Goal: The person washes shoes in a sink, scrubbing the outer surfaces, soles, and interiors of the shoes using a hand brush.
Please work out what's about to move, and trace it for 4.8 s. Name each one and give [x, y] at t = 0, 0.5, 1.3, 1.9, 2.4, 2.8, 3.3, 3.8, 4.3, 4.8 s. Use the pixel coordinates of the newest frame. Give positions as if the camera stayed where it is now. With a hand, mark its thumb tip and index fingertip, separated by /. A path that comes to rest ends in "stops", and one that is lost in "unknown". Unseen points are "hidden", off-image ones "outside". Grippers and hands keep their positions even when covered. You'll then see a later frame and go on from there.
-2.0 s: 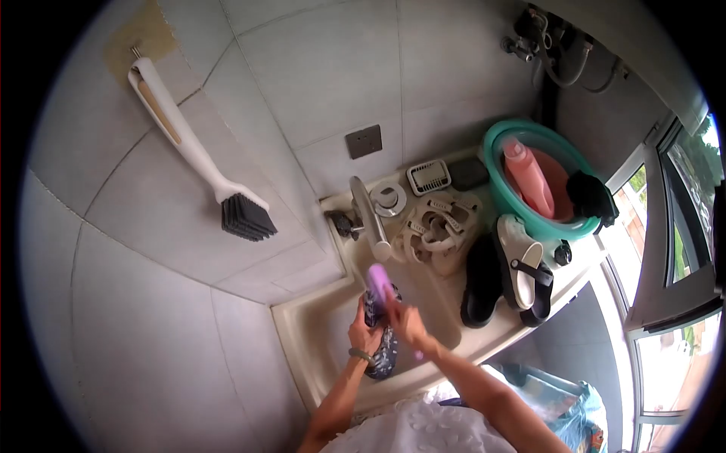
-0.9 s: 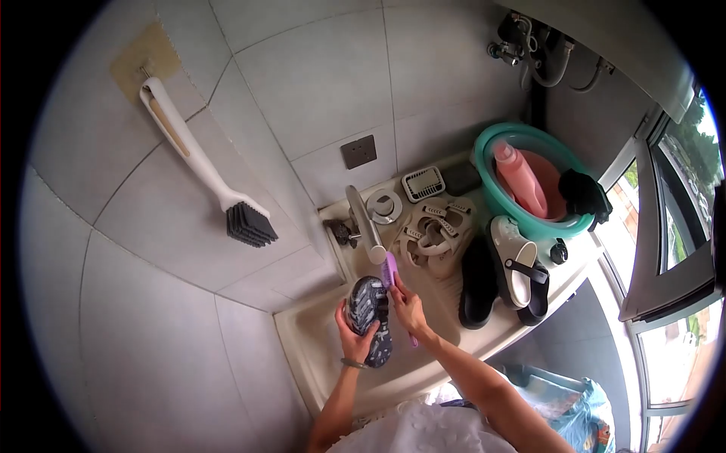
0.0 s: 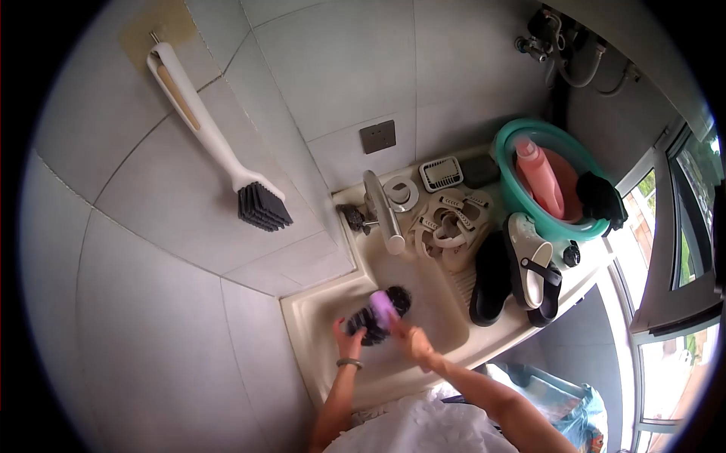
purple hand brush: [389, 317] [405, 306] [394, 313] [413, 302] [391, 314] [401, 295] [411, 304] [421, 315] [408, 301] [406, 306]
white clog with dark patterned sole: [374, 317] [382, 322] [375, 320] [378, 317] [380, 311] [377, 315] [373, 312] [384, 305] [376, 319] [389, 309]
left hand: [360, 328]/[341, 316] [372, 336]/[358, 325] [362, 328]/[351, 321] [393, 337]/[368, 303] [394, 323]/[372, 300] [394, 329]/[367, 299] [392, 330]/[364, 297] [398, 323]/[376, 285] [379, 350]/[346, 317] [390, 328]/[365, 304]
right hand: [393, 329]/[390, 313] [400, 316]/[405, 320] [395, 321]/[397, 320] [405, 302]/[406, 296] [392, 323]/[390, 307] [403, 314]/[401, 294] [412, 315]/[412, 298] [415, 321]/[415, 319] [407, 308]/[407, 301] [403, 315]/[407, 316]

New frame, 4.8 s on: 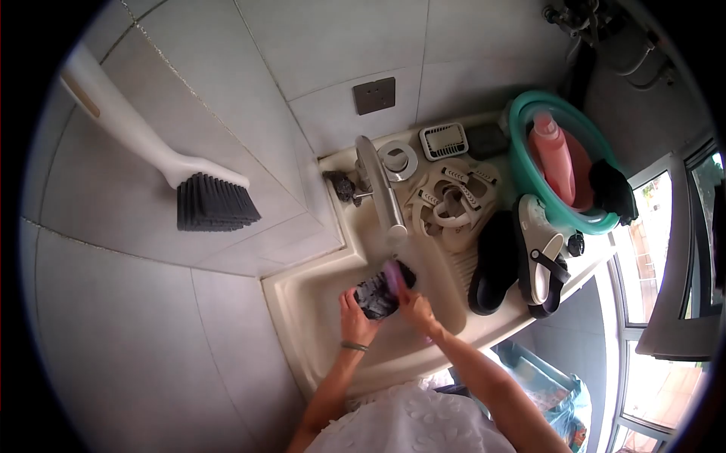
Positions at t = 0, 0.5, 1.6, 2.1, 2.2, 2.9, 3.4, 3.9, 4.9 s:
purple hand brush: [399, 287] [412, 272] [395, 265] [404, 271] [418, 275] [412, 281] [415, 309] [412, 310] [393, 289]
white clog with dark patterned sole: [381, 292] [376, 290] [375, 303] [371, 300] [378, 294] [386, 286] [390, 302] [401, 292] [386, 299]
left hand: [381, 314]/[355, 287] [377, 315]/[347, 291] [393, 295]/[372, 272] [395, 301]/[383, 284] [393, 306]/[382, 290] [392, 310]/[384, 291] [381, 310]/[381, 304] [387, 319]/[382, 294] [375, 324]/[366, 301]
right hand: [395, 296]/[399, 297] [408, 276]/[410, 275] [392, 269]/[394, 260] [405, 286]/[404, 272] [416, 282]/[416, 270] [414, 291]/[414, 280] [421, 320]/[417, 300] [399, 303]/[403, 290] [396, 307]/[397, 295]

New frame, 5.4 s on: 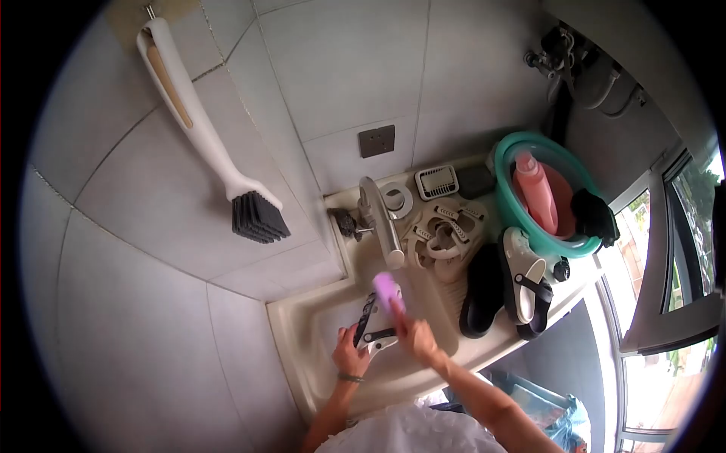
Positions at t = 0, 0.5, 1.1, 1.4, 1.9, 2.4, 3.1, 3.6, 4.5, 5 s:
purple hand brush: [392, 300] [416, 282] [422, 279] [406, 290] [381, 320] [380, 312] [391, 324] [394, 323] [412, 322] [411, 322]
white clog with dark patterned sole: [378, 323] [381, 321] [384, 310] [384, 321] [376, 318] [368, 322] [368, 331] [369, 333] [370, 338] [363, 334]
left hand: [367, 344]/[359, 323] [365, 345]/[357, 329] [370, 342]/[365, 313] [375, 332]/[361, 296] [380, 320]/[362, 307] [369, 328]/[353, 312] [371, 343]/[350, 325] [364, 346]/[359, 326] [351, 333]/[340, 327] [392, 343]/[382, 341]
right hand: [396, 319]/[393, 298] [416, 302]/[417, 282] [405, 304]/[426, 264] [393, 314]/[403, 271] [388, 335]/[385, 316] [381, 329]/[381, 314] [390, 327]/[387, 319] [399, 333]/[395, 320] [412, 325]/[411, 315] [409, 324]/[408, 318]

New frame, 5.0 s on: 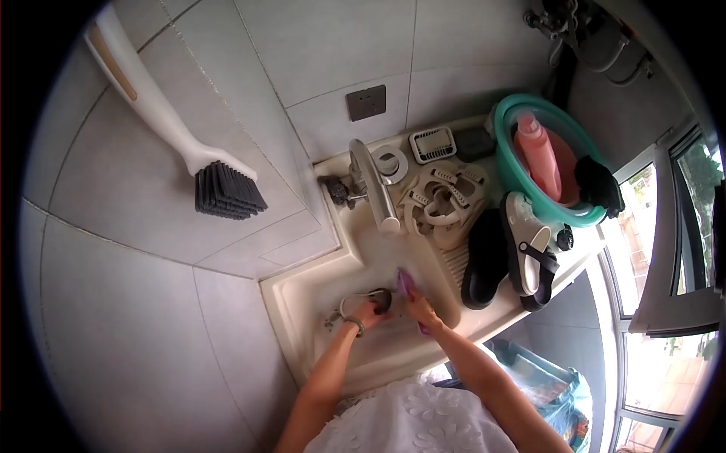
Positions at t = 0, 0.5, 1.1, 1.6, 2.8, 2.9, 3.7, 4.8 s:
purple hand brush: [411, 292] [395, 313] [404, 271] [388, 272] [384, 295] [391, 273] [376, 295] [415, 285]
white clog with dark patterned sole: [361, 307] [379, 294] [369, 286] [359, 285] [356, 292] [359, 294] [352, 284] [361, 290]
left hand: [391, 315]/[381, 312] [364, 278]/[382, 282] [368, 287]/[375, 280] [363, 291]/[367, 283] [354, 291]/[376, 280] [357, 295]/[378, 281] [345, 290]/[364, 276] [357, 293]/[357, 285]
right hand: [408, 295]/[407, 288] [401, 323]/[392, 305] [406, 295]/[404, 274] [393, 297]/[390, 273] [393, 307]/[389, 285] [396, 298]/[391, 275] [391, 317]/[382, 295] [426, 307]/[422, 283]

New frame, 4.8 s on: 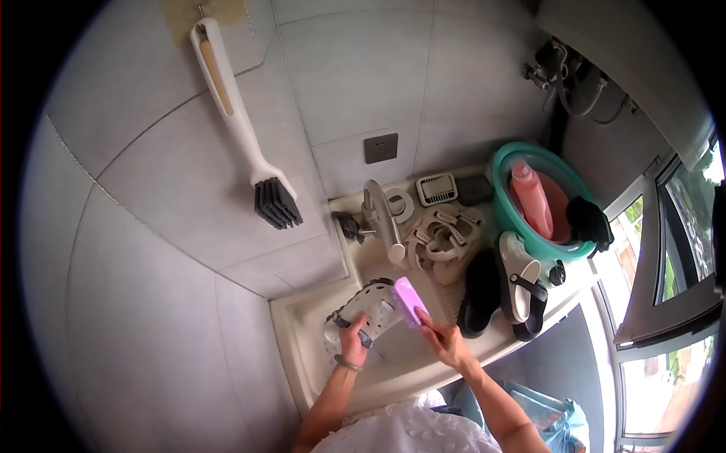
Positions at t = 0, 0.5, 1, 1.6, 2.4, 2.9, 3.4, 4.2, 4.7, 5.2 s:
purple hand brush: [415, 308] [415, 280] [428, 288] [411, 289] [384, 302] [415, 307] [405, 315] [388, 327] [400, 295] [408, 297]
white clog with dark patterned sole: [365, 314] [383, 322] [390, 316] [381, 318] [377, 320] [386, 311] [385, 306] [377, 318] [390, 318] [384, 316]
left hand: [361, 315]/[362, 309] [370, 323]/[373, 314] [371, 325]/[373, 330] [390, 315]/[374, 291] [383, 306]/[374, 296] [387, 322]/[381, 294] [398, 320]/[377, 285] [371, 297]/[384, 298] [408, 334]/[393, 303] [397, 332]/[377, 297]
right hand: [424, 328]/[421, 307] [417, 299]/[414, 280] [413, 321]/[434, 274] [411, 310]/[413, 282] [388, 317]/[386, 299] [416, 314]/[417, 302] [408, 328]/[410, 310] [394, 333]/[386, 315] [403, 314]/[400, 294] [407, 305]/[405, 292]

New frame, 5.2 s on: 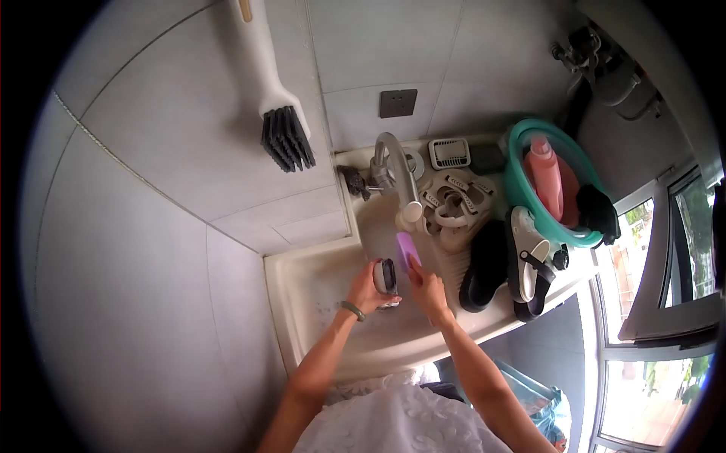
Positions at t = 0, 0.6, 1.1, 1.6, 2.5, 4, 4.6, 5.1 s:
purple hand brush: [413, 262] [397, 268] [393, 289] [369, 300] [428, 250] [435, 276] [386, 280] [389, 284]
white clog with dark patterned sole: [386, 280] [376, 284] [372, 287] [376, 284] [362, 276] [364, 283] [383, 289] [379, 282]
left hand: [397, 298]/[380, 259] [384, 301]/[366, 263] [378, 309]/[362, 270] [345, 287]/[340, 273] [315, 296]/[312, 272] [310, 287]/[320, 258] [386, 295]/[345, 244] [389, 287]/[359, 247]
right hand: [411, 271]/[410, 256] [394, 274]/[394, 262] [391, 296]/[391, 286] [378, 313]/[373, 295] [425, 263]/[427, 245] [434, 295]/[438, 261] [393, 307]/[392, 279] [392, 312]/[394, 284]

